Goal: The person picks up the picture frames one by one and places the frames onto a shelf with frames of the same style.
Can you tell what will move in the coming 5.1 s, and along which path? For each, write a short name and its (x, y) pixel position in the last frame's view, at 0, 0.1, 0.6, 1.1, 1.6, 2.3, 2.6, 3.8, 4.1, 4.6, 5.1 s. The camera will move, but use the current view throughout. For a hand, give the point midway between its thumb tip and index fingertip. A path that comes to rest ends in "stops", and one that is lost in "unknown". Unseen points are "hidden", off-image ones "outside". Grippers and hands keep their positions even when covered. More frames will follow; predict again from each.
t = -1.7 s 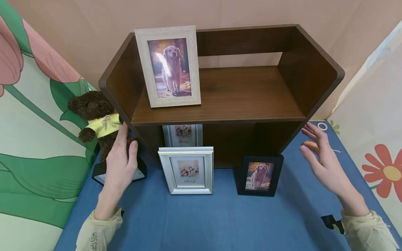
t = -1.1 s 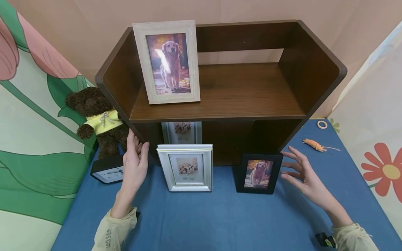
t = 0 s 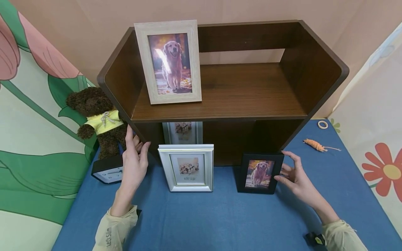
black picture frame with dog photo: (259, 174) (259, 174) (259, 174) (258, 174) (258, 173) (258, 170) (258, 168) (261, 159) (263, 156) (266, 148) (269, 137)
right hand: (277, 164) (277, 164) (277, 164) (275, 164) (277, 163) (280, 161) (281, 159) (287, 147) (291, 144) (298, 135) (302, 126)

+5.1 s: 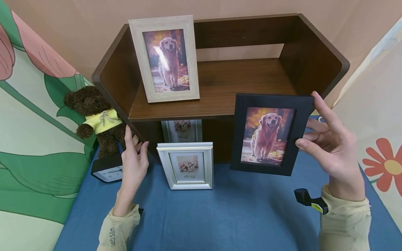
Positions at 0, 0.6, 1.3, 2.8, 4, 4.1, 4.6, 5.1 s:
black picture frame with dog photo: (268, 135) (271, 120) (274, 96) (256, 60) (250, 57) stops
right hand: (301, 123) (309, 104) (311, 79) (289, 37) (279, 37) (278, 37) (282, 41) (287, 55)

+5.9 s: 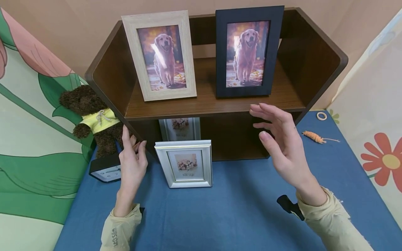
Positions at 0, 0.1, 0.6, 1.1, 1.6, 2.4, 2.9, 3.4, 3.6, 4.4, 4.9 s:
right hand: (258, 117) (254, 123) (229, 147) (217, 158) (210, 165) (203, 167) (203, 164) (204, 163) (204, 164) (207, 164) (213, 163)

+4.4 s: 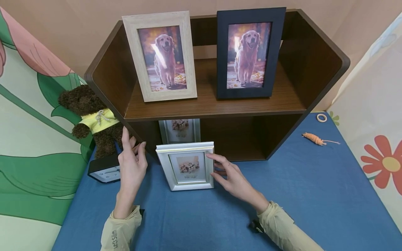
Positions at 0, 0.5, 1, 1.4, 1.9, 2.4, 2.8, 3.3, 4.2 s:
silver picture frame with flower print: (187, 167) (193, 165) (195, 166) (203, 160) (213, 151) (225, 142) (229, 139) (231, 136) (232, 134)
right hand: (206, 166) (213, 164) (217, 164) (224, 159) (233, 150) (244, 138) (248, 132) (250, 127) (250, 124)

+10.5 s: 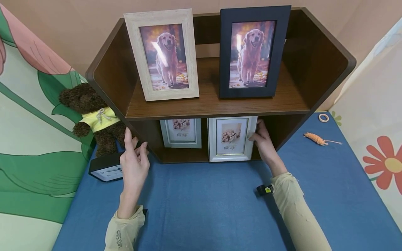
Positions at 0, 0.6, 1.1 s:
right hand: (247, 131) (244, 127) (247, 121)

